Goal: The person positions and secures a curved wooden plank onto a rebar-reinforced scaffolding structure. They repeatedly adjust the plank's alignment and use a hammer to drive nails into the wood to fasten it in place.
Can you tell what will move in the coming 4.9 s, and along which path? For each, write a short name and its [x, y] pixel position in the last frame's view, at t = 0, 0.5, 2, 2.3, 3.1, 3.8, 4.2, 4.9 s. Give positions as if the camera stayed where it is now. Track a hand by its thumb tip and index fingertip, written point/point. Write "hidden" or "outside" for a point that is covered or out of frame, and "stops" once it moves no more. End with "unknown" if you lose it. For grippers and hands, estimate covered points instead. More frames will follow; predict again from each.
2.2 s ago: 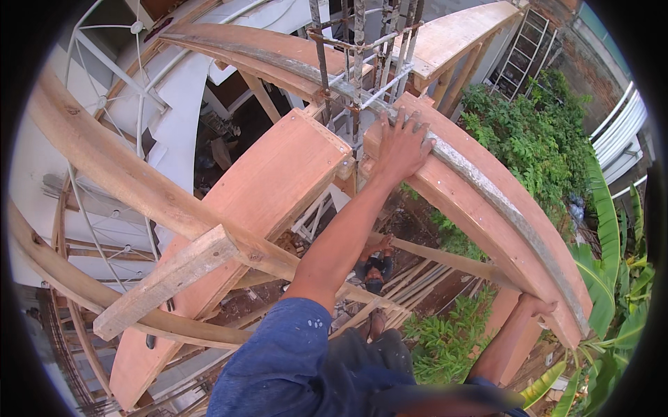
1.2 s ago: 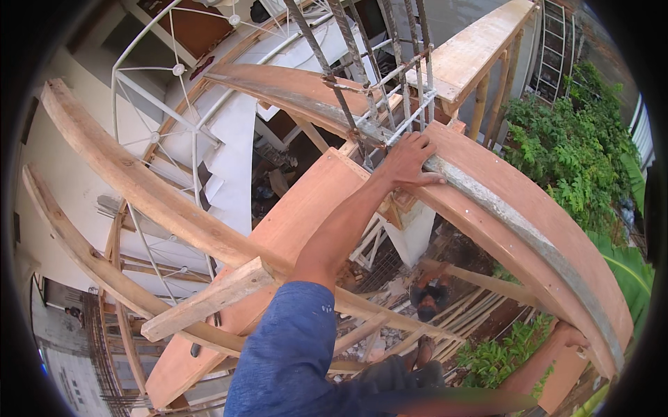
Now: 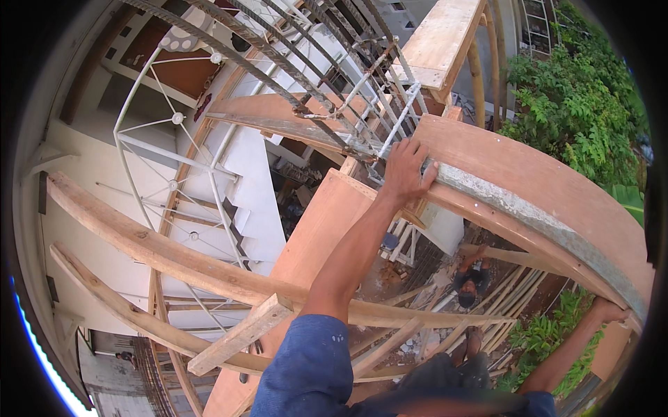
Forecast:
long reddish plywood plank: [553, 193] [539, 182] [532, 169] [530, 164] [549, 176] [592, 213] [587, 214] [560, 191]
left hand: [436, 166]/[426, 156] [434, 167]/[425, 157] [435, 162]/[428, 158] [444, 175]/[428, 152] [441, 175]/[425, 149] [424, 167]/[407, 144] [426, 165]/[412, 143] [437, 173]/[427, 148]
right hand: [631, 299]/[632, 283] [634, 300]/[633, 284] [636, 280]/[634, 272] unknown

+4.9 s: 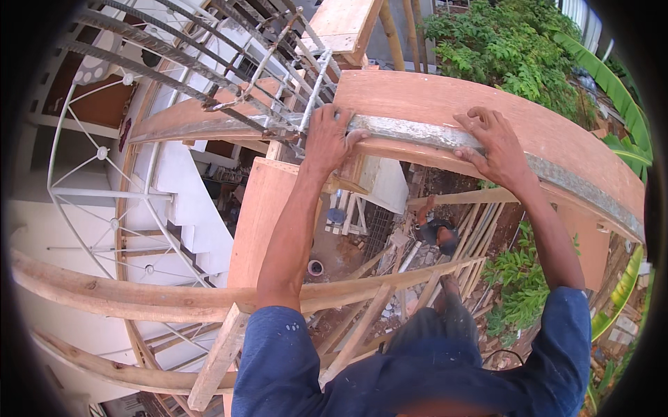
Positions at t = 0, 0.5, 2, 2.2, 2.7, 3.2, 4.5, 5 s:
long reddish plywood plank: [501, 123] [488, 122] [472, 112] [467, 111] [460, 105] [466, 103] [462, 103] [472, 113]
left hand: [366, 134]/[350, 111] [220, 137]/[233, 143] [244, 113]/[239, 128] [245, 114]/[239, 130] [239, 115]/[236, 127] [238, 115]/[235, 129] [233, 120]/[234, 132] [232, 121]/[229, 129]
right hand: [468, 149]/[470, 114] [463, 159]/[458, 124] [474, 163]/[464, 130] [472, 163]/[462, 130] [473, 170]/[464, 131] [473, 171]/[465, 134] [471, 168]/[460, 132] [467, 171]/[465, 136]

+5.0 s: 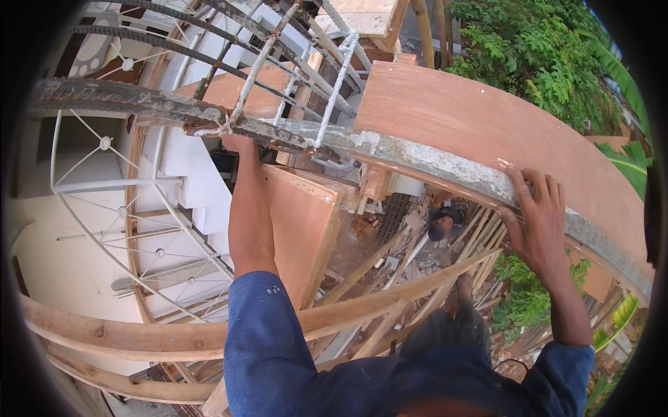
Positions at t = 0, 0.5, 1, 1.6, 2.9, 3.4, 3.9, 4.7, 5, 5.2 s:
long reddish plywood plank: [532, 151] [519, 137] [535, 157] [613, 202] [453, 164] [411, 155] [414, 174] [450, 139] [478, 145] [482, 156]
left hand: [238, 111]/[236, 119] [242, 115]/[237, 123] [237, 112]/[228, 125] [240, 104]/[238, 122] [247, 101]/[247, 116] [243, 106]/[239, 121] [244, 106]/[239, 123] [240, 98]/[237, 119] [224, 148]/[233, 146] [311, 231]/[306, 216]
right hand: [509, 210]/[516, 171] [510, 209]/[517, 168] [498, 215]/[511, 169] [515, 229]/[550, 185] [373, 158]/[364, 115] [383, 175]/[376, 140] [369, 133]/[376, 111] [358, 160]/[345, 120] [359, 153]/[355, 115] [357, 151]/[350, 108]

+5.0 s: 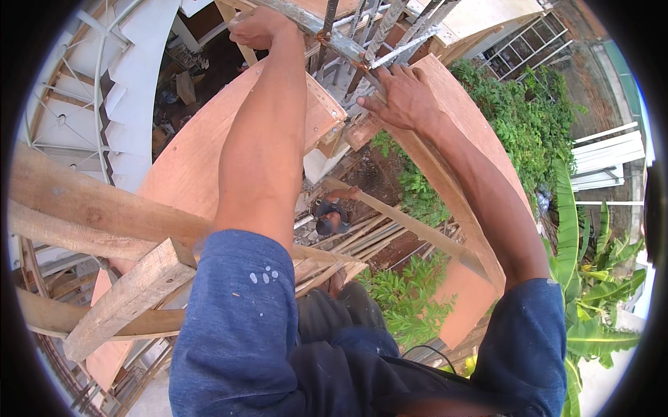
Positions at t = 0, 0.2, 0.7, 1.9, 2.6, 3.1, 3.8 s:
long reddish plywood plank: [475, 151] [473, 160] [464, 193] [472, 208] [464, 168] [462, 174] [459, 181]
left hand: [241, 13]/[242, 21] [319, 128]/[314, 113] [305, 331]/[304, 329] [305, 318]/[307, 315] [334, 301]/[332, 296] [334, 305]/[332, 299] [302, 336]/[300, 328]
right hand: [363, 101]/[378, 73] [363, 98]/[378, 65] [373, 88]/[382, 48] [379, 77]/[388, 42] [393, 61]/[399, 32] [391, 66]/[399, 39] [380, 73]/[391, 47]

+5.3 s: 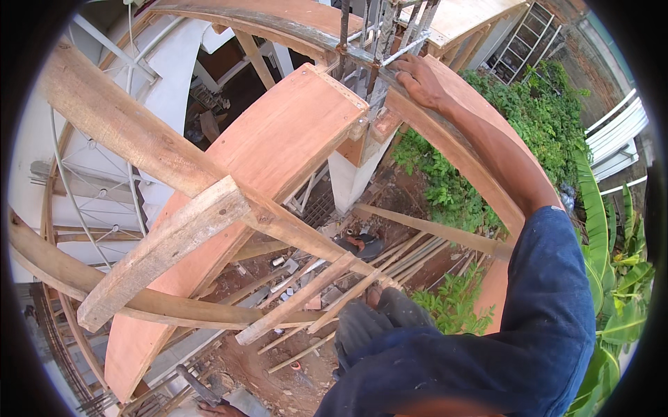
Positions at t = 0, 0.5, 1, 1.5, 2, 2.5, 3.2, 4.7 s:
long reddish plywood plank: [496, 146] [518, 160] [523, 158] [522, 155] [522, 158] [518, 152] [509, 154] [507, 157]
claw hammer with black grip: [200, 388] [374, 145] [415, 91] [417, 101] [421, 103] [422, 102] [424, 108] [417, 102]
bunch of long nails: hidden hidden hidden hidden [372, 87] [375, 93] [376, 121] [286, 97]
left hand: [207, 396]/[196, 402] [363, 167]/[369, 166] [392, 106]/[387, 104] [383, 80]/[384, 84] [387, 78]/[384, 84] [388, 93]/[383, 90] [392, 111]/[387, 108] [293, 101]/[286, 90]
right hand: [395, 73]/[391, 65] [408, 73]/[408, 90] [390, 89]/[387, 71] [392, 74]/[404, 81] [392, 79]/[395, 80] [392, 75]/[394, 76] [393, 67]/[393, 77] [391, 62]/[393, 74]

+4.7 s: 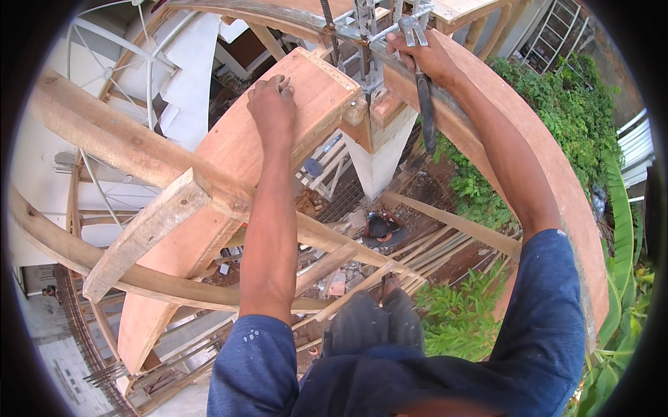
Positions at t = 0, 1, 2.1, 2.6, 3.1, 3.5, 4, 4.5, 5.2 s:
long reddish plywood plank: [527, 146] [539, 163] [528, 140] [530, 158] [527, 172] [528, 162] [533, 155] [542, 169] [541, 170]
claw hammer with black grip: [422, 81] [423, 98] [432, 82] [428, 110] [428, 125] [425, 118] [423, 93] [422, 83] [438, 260]
single nail: hidden hidden [386, 100] [376, 88] hidden hidden hidden hidden hidden
left hand: [287, 87]/[280, 76] [259, 89]/[258, 95] [393, 93]/[389, 89] [388, 77]/[385, 75] [388, 74]/[387, 69] [395, 73]/[395, 63] [404, 76]/[402, 71] [401, 79]/[397, 79] [399, 82]/[394, 83]
right hand: [387, 39]/[394, 53] [385, 33]/[390, 43] [400, 28]/[399, 45] [390, 19]/[390, 35] [388, 15]/[387, 30] [393, 9]/[393, 28] [403, 9]/[398, 30] [418, 7]/[407, 20] [408, 223]/[414, 217]

